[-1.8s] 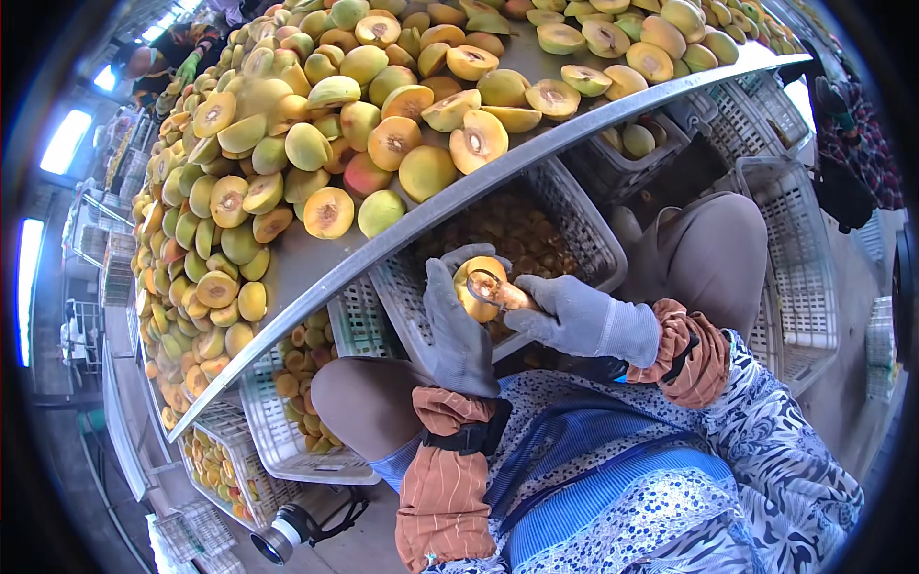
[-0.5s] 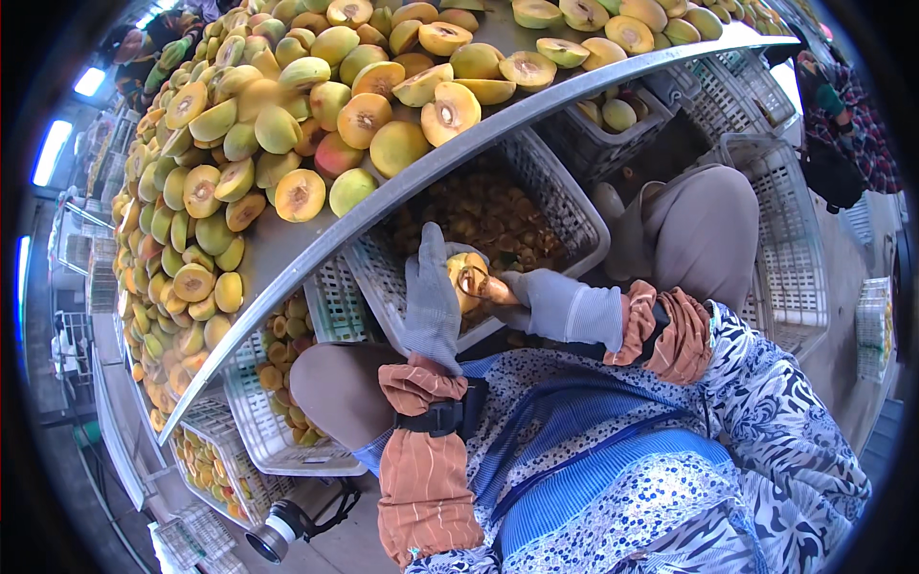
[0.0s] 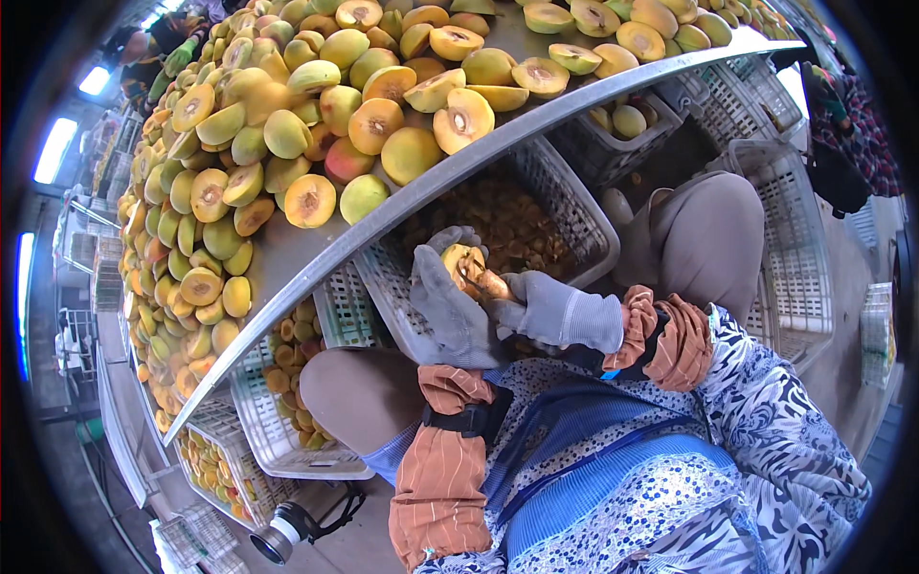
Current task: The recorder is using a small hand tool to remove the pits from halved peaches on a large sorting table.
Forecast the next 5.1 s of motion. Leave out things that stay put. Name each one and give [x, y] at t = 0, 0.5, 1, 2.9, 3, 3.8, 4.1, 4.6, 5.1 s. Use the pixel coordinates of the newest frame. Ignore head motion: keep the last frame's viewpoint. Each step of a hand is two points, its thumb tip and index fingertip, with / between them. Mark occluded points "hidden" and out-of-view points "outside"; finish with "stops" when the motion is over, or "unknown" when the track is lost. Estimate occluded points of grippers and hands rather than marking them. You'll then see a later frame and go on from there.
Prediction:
wooden-handled pitting tool: [490, 284] [486, 302] [497, 303] [488, 281] [491, 280] [488, 295] [491, 304] [501, 287] [517, 258]
yellow peach half: [461, 268] [463, 279] [481, 281] hidden hidden hidden hidden hidden hidden
orange-fleshed peach half: [309, 201] [309, 201] [309, 201] [443, 270] [448, 268] [461, 271] [471, 282] [480, 256] hidden
left hand: [420, 247]/[458, 238] [414, 259]/[459, 254] [442, 233]/[498, 267] [379, 269]/[427, 229] [381, 269]/[430, 229] [405, 274]/[453, 243] [409, 263]/[476, 256] [431, 225]/[485, 239] [259, 348]/[243, 352]
right hand: [491, 315]/[495, 311] [490, 330]/[499, 314] [502, 331]/[509, 317] [498, 308]/[497, 303] [497, 308]/[497, 302] [487, 321]/[493, 315] [489, 334]/[507, 339] [514, 283]/[540, 320] [521, 280]/[532, 273]

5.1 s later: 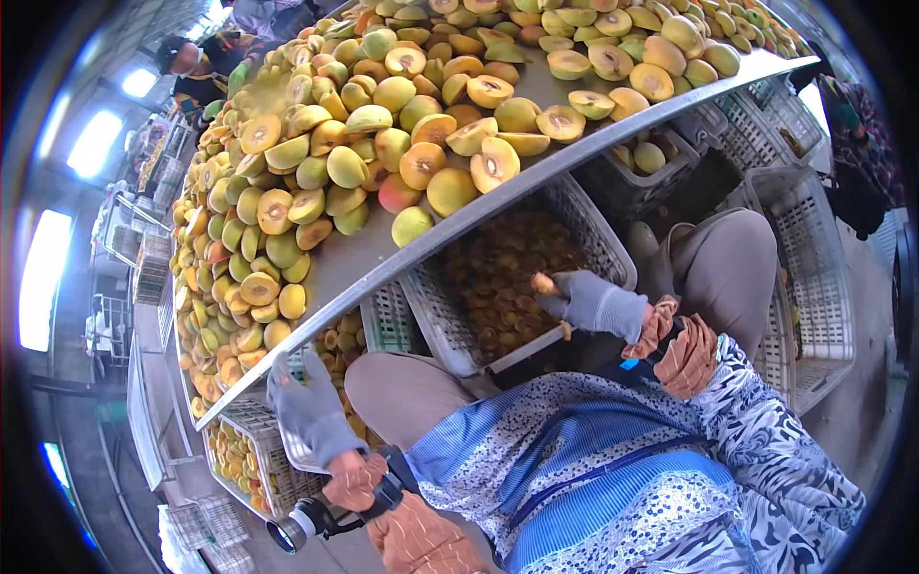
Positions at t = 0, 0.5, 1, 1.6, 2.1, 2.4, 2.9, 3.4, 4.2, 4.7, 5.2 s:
wooden-handled pitting tool: [543, 284] [535, 287] [525, 287] [522, 291] [522, 289] [520, 292] [515, 302] [515, 309] [517, 314] [512, 309] [520, 292]
green-skinned peach half: [412, 227] [400, 208] [474, 281] [495, 279] [487, 277] [488, 280] [493, 284] [497, 285] [501, 294] [493, 288] [469, 283]
left hand: [311, 342]/[295, 346] [389, 217]/[386, 210] [436, 269]/[472, 248] [453, 263]/[496, 253] [458, 269]/[475, 249] [464, 274]/[480, 253] [468, 276]/[492, 257] [475, 267]/[494, 260] [485, 270]/[504, 269] [474, 265]/[497, 260] [458, 266]/[468, 256]
right hand: [545, 303]/[557, 298] [528, 310]/[537, 309] [525, 308]/[529, 309] [520, 314]/[523, 305] [520, 311]/[526, 304] [516, 313]/[524, 306] [507, 325]/[510, 316] [516, 330]/[516, 321] [512, 340]/[516, 336] [501, 329]/[507, 336] [518, 313]/[530, 303]

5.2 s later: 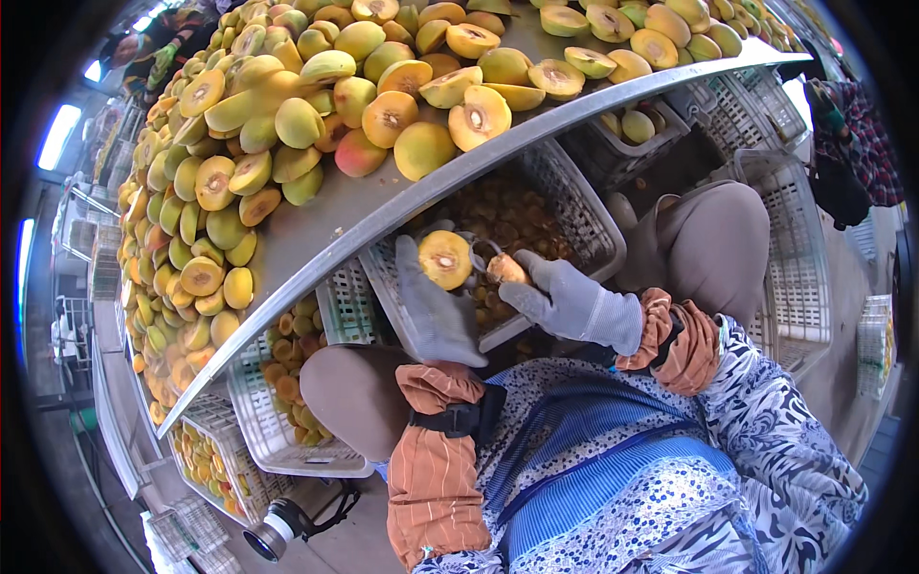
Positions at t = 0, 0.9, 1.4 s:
wooden-handled pitting tool: [503, 268] [501, 292] [500, 291]
green-skinned peach half: [444, 260] [478, 276] [477, 274]
left hand: [429, 240]/[440, 227] [434, 229]/[484, 243] [433, 242]/[475, 246]
right hand: [502, 294]/[512, 281] [500, 314]/[502, 304] [502, 317]/[521, 328]

